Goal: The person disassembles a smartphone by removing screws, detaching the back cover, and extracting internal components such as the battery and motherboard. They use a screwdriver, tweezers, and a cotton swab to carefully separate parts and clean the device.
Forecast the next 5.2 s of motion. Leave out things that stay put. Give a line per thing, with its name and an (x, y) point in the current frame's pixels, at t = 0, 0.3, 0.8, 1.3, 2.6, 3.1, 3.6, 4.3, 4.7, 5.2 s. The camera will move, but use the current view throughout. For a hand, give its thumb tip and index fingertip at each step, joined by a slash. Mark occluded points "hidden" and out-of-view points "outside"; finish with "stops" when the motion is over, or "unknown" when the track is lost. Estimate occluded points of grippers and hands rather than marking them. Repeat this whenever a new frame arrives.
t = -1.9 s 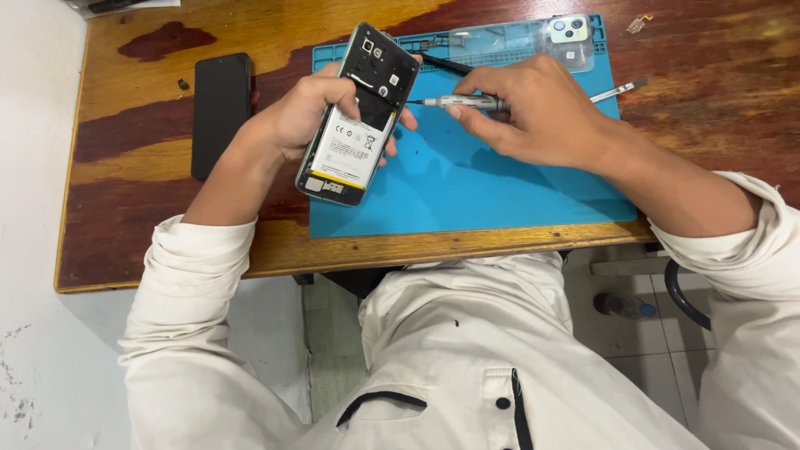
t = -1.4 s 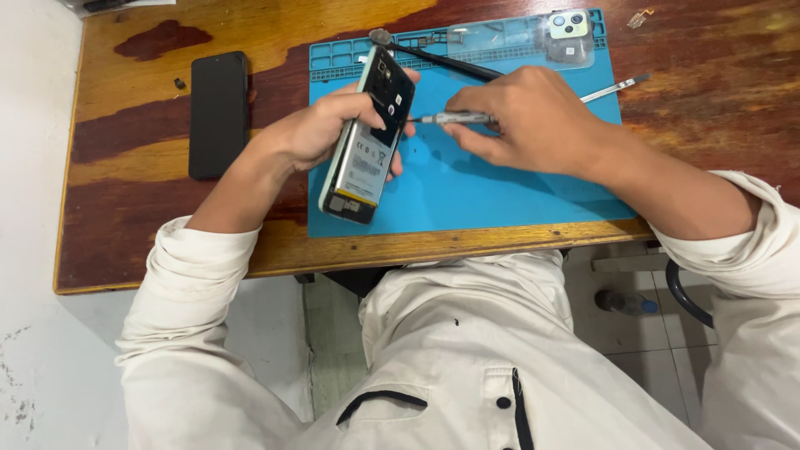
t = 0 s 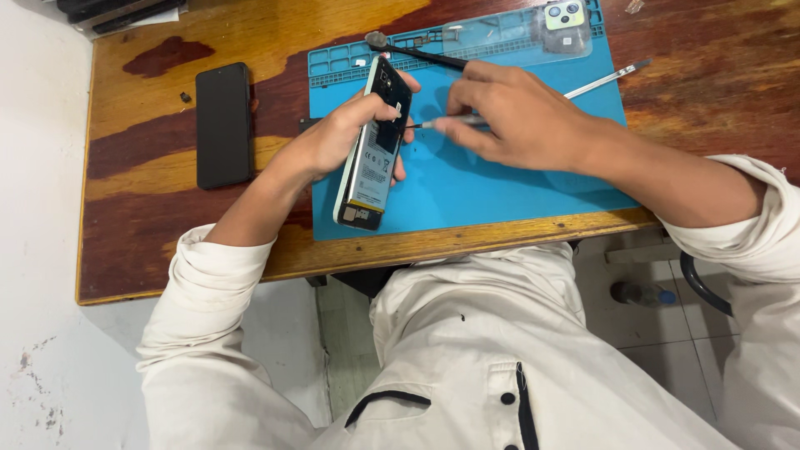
silver precision screwdriver: (462, 121) (463, 119) (463, 119) (476, 89) (472, 96) (472, 103) (469, 105) (474, 104) stops
left hand: (390, 109)/(417, 87) (392, 108)/(420, 86) (391, 106)/(421, 84) (390, 111)/(419, 86) (378, 106)/(425, 91) (375, 83)/(426, 99) (372, 86)/(425, 97) (367, 61)/(427, 93) (371, 61)/(426, 93) (381, 64)/(428, 90)
right hand: (436, 136)/(451, 113) (443, 133)/(443, 89) (447, 151)/(447, 97) (457, 103)/(473, 88) (454, 107)/(469, 95) (443, 110)/(453, 78) (466, 125)/(469, 88) (451, 139)/(454, 58) (458, 116)/(448, 67) (482, 117)/(456, 93)

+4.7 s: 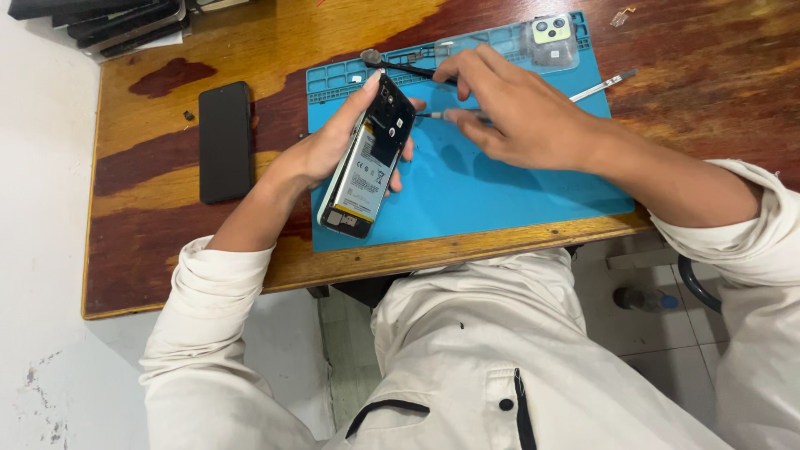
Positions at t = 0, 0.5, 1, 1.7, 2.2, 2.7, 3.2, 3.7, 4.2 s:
silver precision screwdriver: (470, 115) (473, 112) (471, 106) (466, 120) (461, 109) (466, 108) (467, 107) (466, 107) (463, 92)
right hand: (454, 127)/(443, 80) (477, 128)/(451, 105) (448, 119)/(443, 97) (448, 124)/(444, 107) (438, 115)/(430, 66) (445, 127)/(432, 55) (444, 119)/(451, 81) (447, 120)/(454, 101) (448, 104)/(455, 89)

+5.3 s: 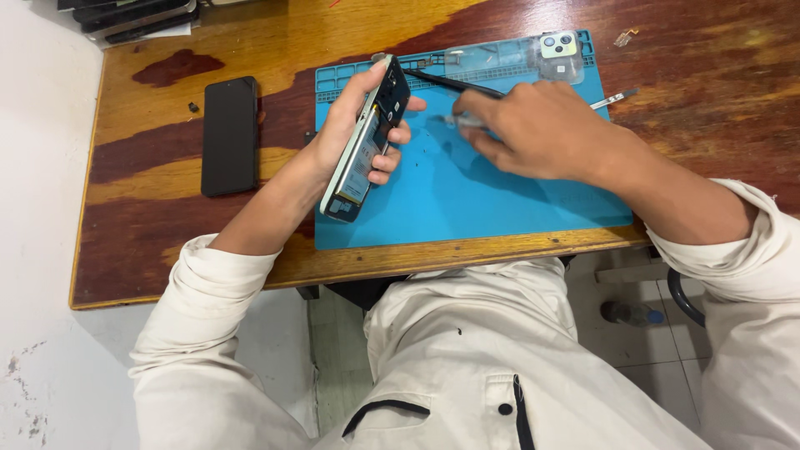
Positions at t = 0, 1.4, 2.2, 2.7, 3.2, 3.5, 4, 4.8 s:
opened smartphone with exposed battery: (366, 139) (378, 162) (377, 159) (377, 158) (382, 170) (391, 180) (390, 154) (381, 152)
silver precision screwdriver: (481, 124) (473, 105) (475, 105) (480, 110) (462, 137) (455, 147) (469, 132) (458, 126)
left hand: (375, 63)/(425, 107) (395, 86)/(429, 127) (393, 83)/(435, 129) (394, 83)/(434, 128) (413, 98)/(414, 173) (417, 107)/(420, 173) (408, 80)/(436, 117) (396, 73)/(431, 138)
right hand: (470, 136)/(466, 112) (460, 104)/(471, 73) (459, 131)/(471, 68) (476, 123)/(471, 97) (467, 129)/(446, 111) (470, 139)/(449, 114) (466, 143)/(463, 113) (450, 137)/(455, 133)

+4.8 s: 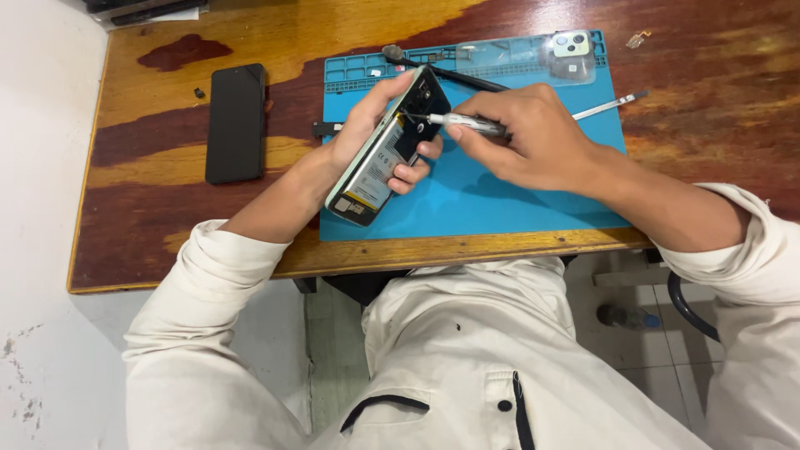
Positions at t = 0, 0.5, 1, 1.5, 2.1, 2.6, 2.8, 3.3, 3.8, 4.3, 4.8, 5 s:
opened smartphone with exposed battery: (386, 146) (383, 146) (387, 149) (386, 150) (383, 150) (385, 150) (387, 150) (395, 153) (409, 166) (426, 179) stops
silver precision screwdriver: (465, 122) (463, 119) (459, 129) (460, 127) (461, 129) (461, 128) (462, 125) (481, 150) (462, 180) (472, 204) (473, 196) (468, 187)
left hand: (405, 67)/(438, 133) (399, 69)/(429, 132) (401, 73)/(446, 118) (400, 77)/(438, 129) (399, 71)/(421, 146) (399, 74)/(447, 120) (402, 76)/(450, 119) (417, 74)/(431, 143) (430, 95)/(468, 123) (436, 107)/(471, 107) (432, 104)/(468, 105) (434, 99)/(466, 112)
right hand: (457, 133)/(462, 129) (451, 128)/(451, 116) (453, 137)/(461, 115) (455, 132)/(446, 100) (448, 142)/(440, 99) (450, 159)/(443, 93) (454, 138)/(451, 103) (457, 146)/(455, 120) (469, 149)/(439, 142) (459, 155)/(456, 148) (452, 158)/(455, 148) (450, 155)/(455, 147)

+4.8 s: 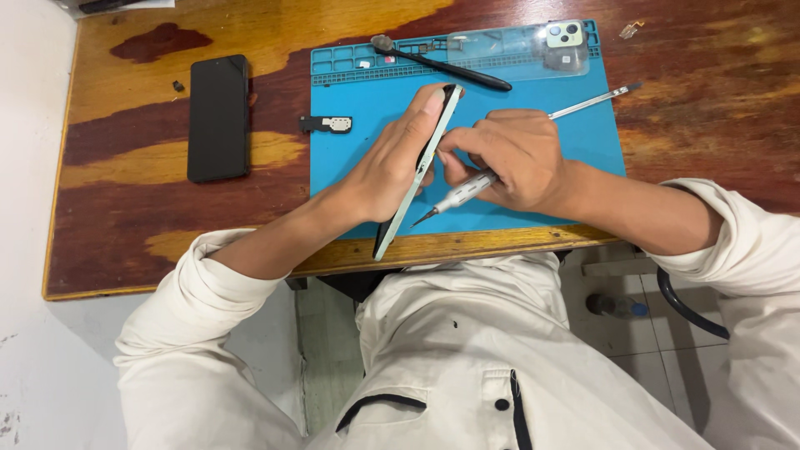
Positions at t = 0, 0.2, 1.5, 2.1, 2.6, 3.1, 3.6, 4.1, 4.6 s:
opened smartphone with exposed battery: (418, 172) (417, 169) (407, 164) (413, 165) (413, 165) (401, 160) (406, 163) (407, 163) (400, 150)
silver precision screwdriver: (466, 191) (461, 182) (454, 165) (464, 164) (470, 154) (463, 165) (452, 167) (443, 165) (465, 140)
left hand: (424, 98)/(460, 98) (425, 92)/(458, 105) (414, 86)/(457, 109) (422, 86)/(461, 111) (423, 90)/(450, 163) (409, 81)/(463, 128) (410, 85)/(459, 119) (400, 80)/(454, 109) (379, 71)/(429, 94)
right hand: (444, 153)/(447, 143) (442, 150)/(447, 142) (434, 152)/(438, 132) (438, 149)/(444, 134) (443, 145)/(456, 121) (439, 161)/(437, 129) (430, 151)/(435, 128) (424, 143)/(433, 124) (438, 142)/(448, 118)

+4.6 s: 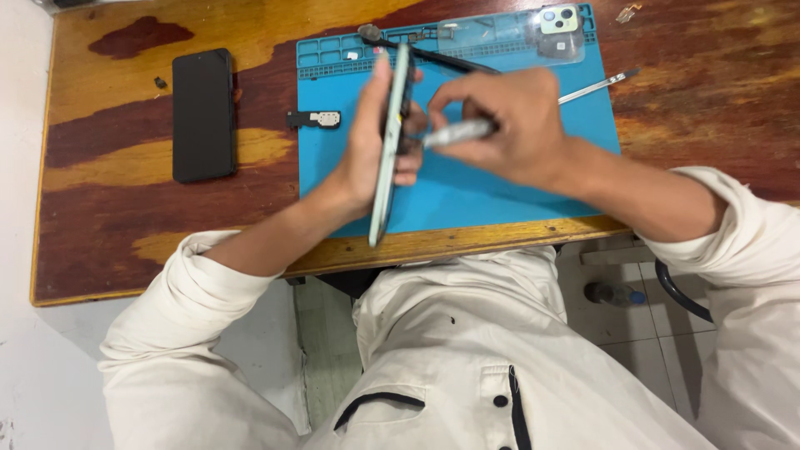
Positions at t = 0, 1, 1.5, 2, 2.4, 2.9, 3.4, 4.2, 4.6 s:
opened smartphone with exposed battery: (392, 144) (297, 84) (302, 81) (323, 98) (346, 103) (358, 128) (368, 138) (353, 116) (357, 121)
silver precision screwdriver: (459, 132) (477, 101) (475, 101) (474, 97) (484, 56) (457, 115) (450, 112) (453, 95) (452, 98)
left hand: (369, 63)/(421, 85) (202, 10)/(316, 48) (204, 8)/(318, 55) (257, 33)/(396, 10) (315, 33)/(382, 69) (340, 60)/(400, 104) (367, 76)/(426, 109) (325, 46)/(385, 72) (334, 54)/(397, 81)
right hand: (431, 135)/(441, 110) (475, 118)/(485, 96) (473, 119)/(484, 99) (467, 115)/(484, 100) (466, 66)/(473, 47) (453, 117)/(425, 73) (445, 115)/(446, 92) (441, 104)/(458, 102) (439, 110)/(449, 101)

